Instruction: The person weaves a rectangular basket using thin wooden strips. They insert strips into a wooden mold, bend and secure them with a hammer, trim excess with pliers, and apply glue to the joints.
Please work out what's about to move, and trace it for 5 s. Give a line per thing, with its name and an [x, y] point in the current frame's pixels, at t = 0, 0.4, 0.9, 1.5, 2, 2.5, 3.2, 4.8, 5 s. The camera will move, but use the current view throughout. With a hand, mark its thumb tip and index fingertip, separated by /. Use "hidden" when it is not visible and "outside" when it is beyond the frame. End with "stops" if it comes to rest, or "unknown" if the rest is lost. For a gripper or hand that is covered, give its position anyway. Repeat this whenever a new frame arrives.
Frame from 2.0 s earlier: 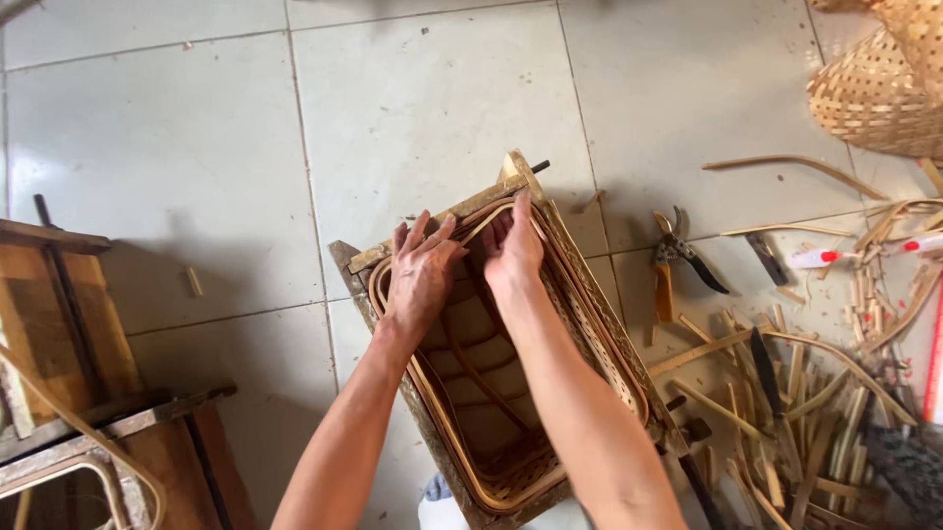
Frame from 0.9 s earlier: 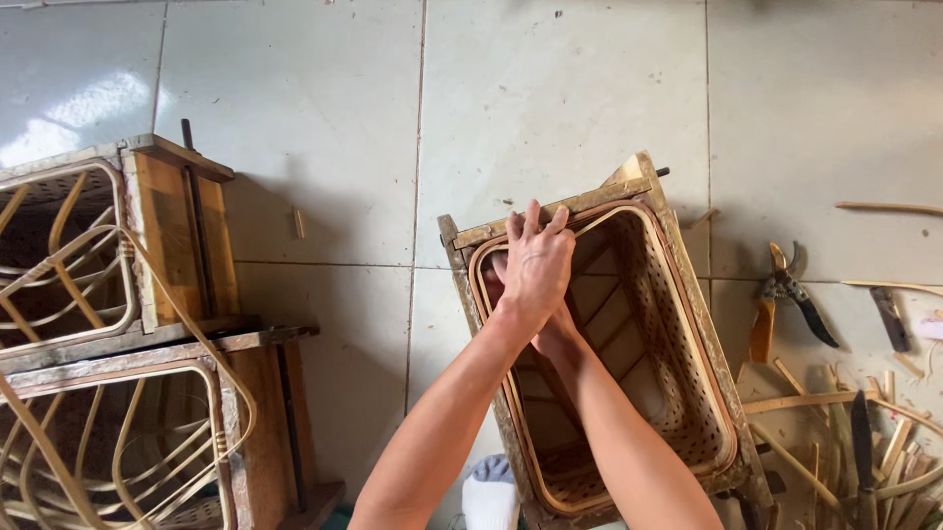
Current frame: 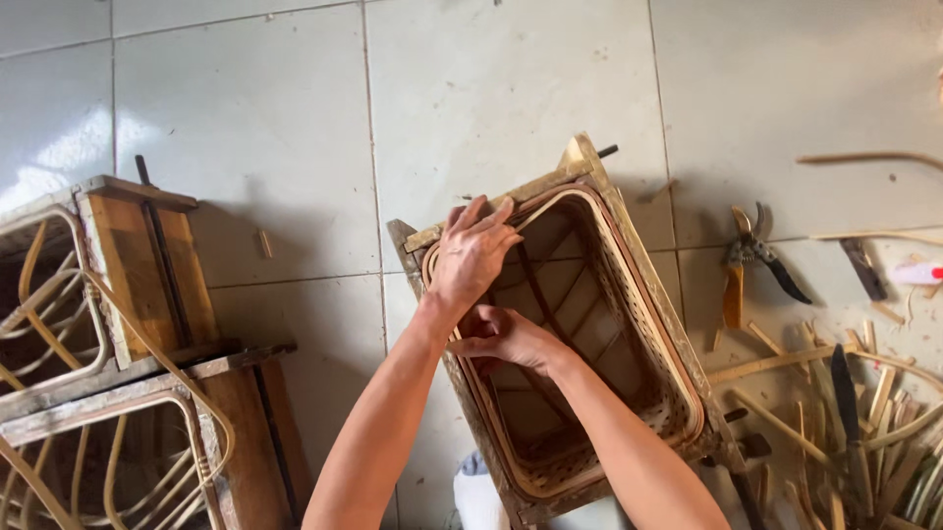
wooden mold with woven basket: [563, 342] [560, 340] [561, 333] [556, 342] [563, 355] [582, 362] [551, 343] [553, 325] [547, 324]
long curved bamboo strip: [902, 365] [902, 365] [902, 365] [902, 365] [902, 365] [902, 365] [902, 365] outside [718, 288]
left hand: [513, 246]/[510, 239] [509, 245]/[503, 240] [506, 240]/[498, 234] [504, 243]/[498, 238] [503, 251]/[485, 226] [519, 252]/[509, 225] [496, 243]/[490, 220] [503, 230]/[500, 209] [500, 228]/[496, 207]
right hand: [455, 352]/[466, 341] [446, 364]/[467, 358] [451, 354]/[469, 348] [456, 362]/[472, 355] [586, 299]/[557, 295] [652, 303]/[611, 288] [620, 303]/[581, 293] outside [667, 213]/[663, 171]

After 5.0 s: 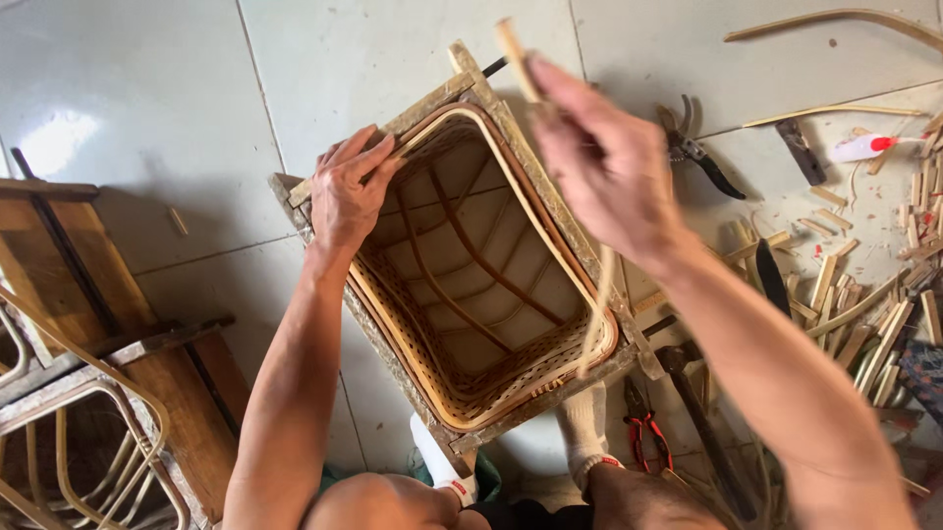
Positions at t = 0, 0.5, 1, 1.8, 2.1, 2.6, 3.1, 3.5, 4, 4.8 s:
wooden mold with woven basket: [469, 262] [458, 253] [450, 262] [464, 263] [465, 270] [480, 294] [379, 241] [421, 228] [434, 244] [426, 237]
dark-handled hammer: [700, 412] [700, 412] [700, 412] [700, 412] [700, 412] [700, 412] [750, 436] [735, 349] [438, 352] [341, 383]
long curved bamboo strip: [597, 206] [535, 216] [517, 231] [517, 241] [529, 255] [367, 200] stops
left hand: [398, 164]/[390, 140] [400, 163]/[389, 136] [392, 161]/[378, 133] [366, 172]/[400, 133] [384, 184]/[387, 128] [348, 237]/[319, 230] [317, 347]/[293, 362] [341, 331]/[320, 348] [336, 330]/[311, 337] [335, 333]/[310, 335]
right hand: [542, 121]/[529, 68] [470, 146]/[461, 107] [443, 158]/[424, 121] [429, 185]/[422, 164] [439, 214]/[427, 162] [592, 396]/[613, 394] [681, 358]/[691, 344] [714, 342]/[729, 332] [454, 282]/[436, 319] [339, 324]/[338, 350]

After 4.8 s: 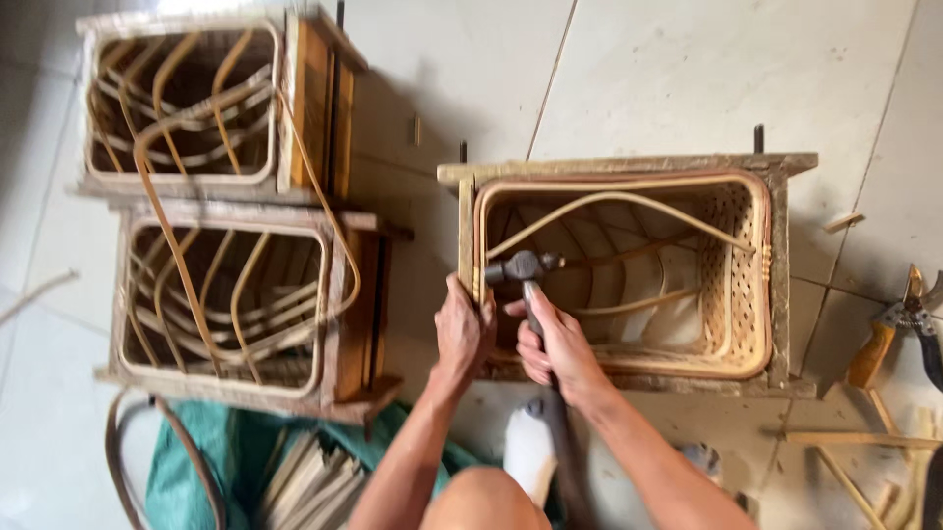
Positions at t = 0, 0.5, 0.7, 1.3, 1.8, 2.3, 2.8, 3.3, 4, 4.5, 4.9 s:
wooden mold with woven basket: [625, 274] [625, 298] [625, 292] [625, 296] [621, 296] [616, 297] [599, 299] [602, 310] [587, 330] [575, 314] [640, 336]
dark-handled hammer: [545, 346] [466, 304] [476, 291] [492, 217] [525, 343] [596, 428] [876, 409] [866, 449] outside outside outside
red-handled pliers: outside outside outside outside outside outside outside outside outside outside [746, 502]
left hand: [491, 302]/[469, 290] [488, 299]/[463, 286] [490, 297]/[465, 288] [490, 291]/[464, 287] [502, 283]/[458, 271] [515, 291]/[470, 256] [628, 428]/[627, 386] [632, 430]/[628, 401] [675, 264]/[674, 220] [668, 247]/[638, 222] [711, 253]/[685, 213]
right hand: [537, 297]/[509, 317] [489, 311]/[486, 280] [499, 299]/[496, 273] [499, 234]/[504, 227] [528, 351]/[523, 308] [579, 440]/[567, 390] [827, 396]/[807, 388] [823, 421]/[816, 406] outside outside [776, 392]/[783, 366]

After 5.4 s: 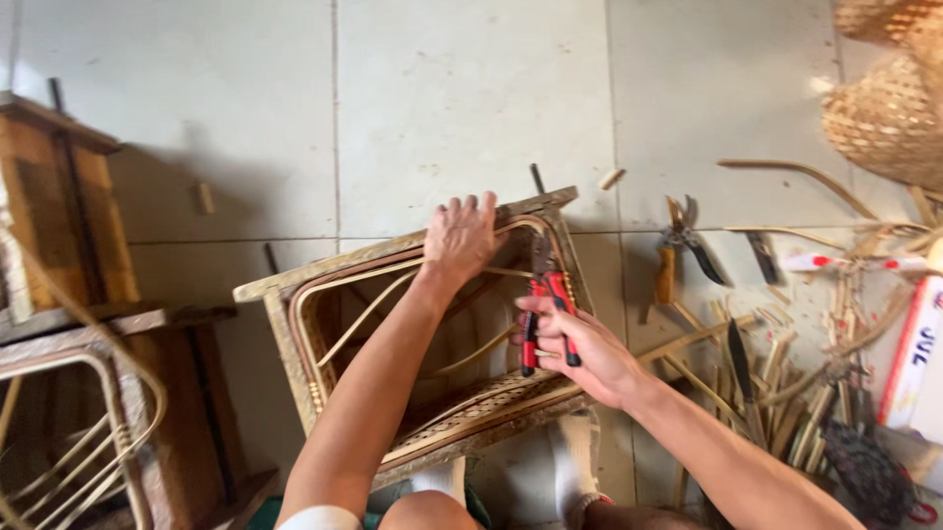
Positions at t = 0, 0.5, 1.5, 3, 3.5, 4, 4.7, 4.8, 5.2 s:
wooden mold with woven basket: [435, 339] [425, 330] [429, 328] [397, 308] [454, 316] [418, 307] [412, 291] [410, 294] [412, 278]
red-handled pliers: [545, 302] [532, 294] [542, 284] [579, 430] stops
long curved bamboo strip: [803, 169] [803, 169] [803, 169] [803, 169] [681, 139] [573, 112] [409, 278] [416, 283] [436, 266]
left hand: [508, 235]/[486, 200] [500, 233]/[476, 208] [480, 224]/[475, 210] [439, 243]/[396, 224] [331, 269]/[294, 236] [288, 369]/[264, 367] [295, 360]/[258, 351] [291, 359]/[252, 348] [279, 357]/[254, 335]
right hand: [547, 317]/[524, 305] [524, 309]/[508, 291] [542, 299]/[531, 297] [650, 376]/[657, 368] unknown

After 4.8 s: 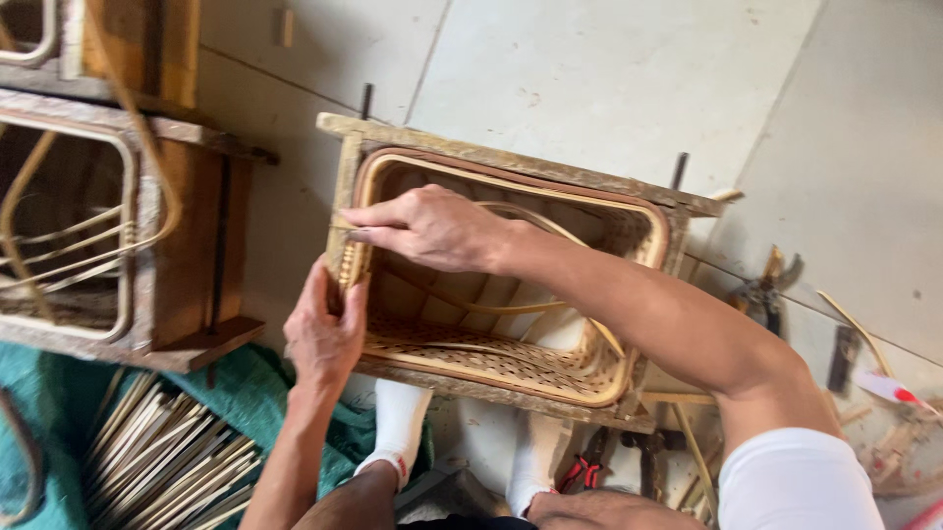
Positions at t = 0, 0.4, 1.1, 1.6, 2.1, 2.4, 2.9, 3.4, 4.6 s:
wooden mold with woven basket: [504, 272] [517, 263] [468, 264] [471, 241] [521, 272] [521, 278] [506, 269] stops
long curved bamboo strip: [516, 265] [539, 258] [520, 244] stops
long curved bamboo strip: hidden hidden outside outside outside outside [513, 299] [503, 295] [493, 274]
left hand: [361, 276]/[332, 247] [352, 270]/[339, 241] [368, 280]/[319, 229] [364, 276]/[325, 248] [484, 380]/[492, 332] [512, 415]/[513, 350] [364, 292]/[323, 261] [359, 288]/[321, 257] [356, 300]/[307, 260]
right hand: [365, 239]/[347, 222] [365, 272]/[361, 261] [731, 346]/[745, 323] [716, 487]/[722, 477] [687, 502]/[691, 498] [858, 496]/[883, 475] [387, 277]/[355, 241] [390, 283]/[365, 258] [408, 264]/[410, 225]

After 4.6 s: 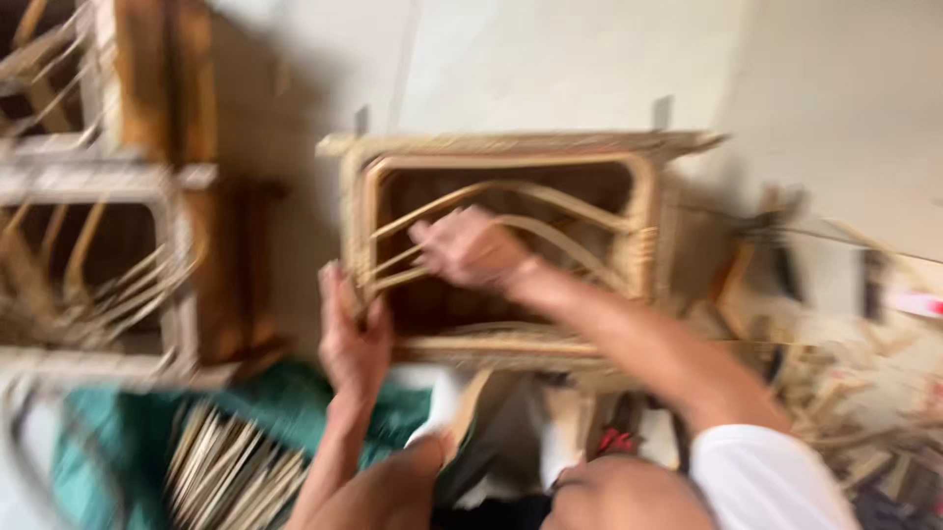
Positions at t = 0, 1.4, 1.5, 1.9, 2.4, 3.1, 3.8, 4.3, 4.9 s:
wooden mold with woven basket: [508, 250] [502, 251] [501, 250] [504, 252] [499, 250] [519, 256] [513, 258] [535, 246] [538, 236]
long curved bamboo strip: [494, 258] [514, 261] stops
short bamboo strip: hidden [826, 338] [792, 297] [639, 247] [624, 263] [621, 271] [615, 295] [628, 257] [628, 257]
short thin bamboo strip: [887, 266] [887, 266] [887, 266] [887, 266] [887, 266] [887, 266] [887, 266] [887, 266] [918, 203]
left hand: [376, 300]/[327, 269] [513, 378]/[520, 339] [515, 378]/[519, 336] [518, 377]/[526, 327] [514, 378]/[522, 335] [593, 186]/[581, 141] [570, 174]/[624, 171] [578, 206]/[597, 154] [522, 350]/[535, 311]
right hand: [416, 259]/[411, 225] [843, 342]/[819, 329] [795, 313]/[777, 282] [654, 221]/[658, 182] [645, 198]/[663, 162] [613, 211]/[621, 181] [603, 212]/[609, 184] [808, 239]/[820, 228] outside

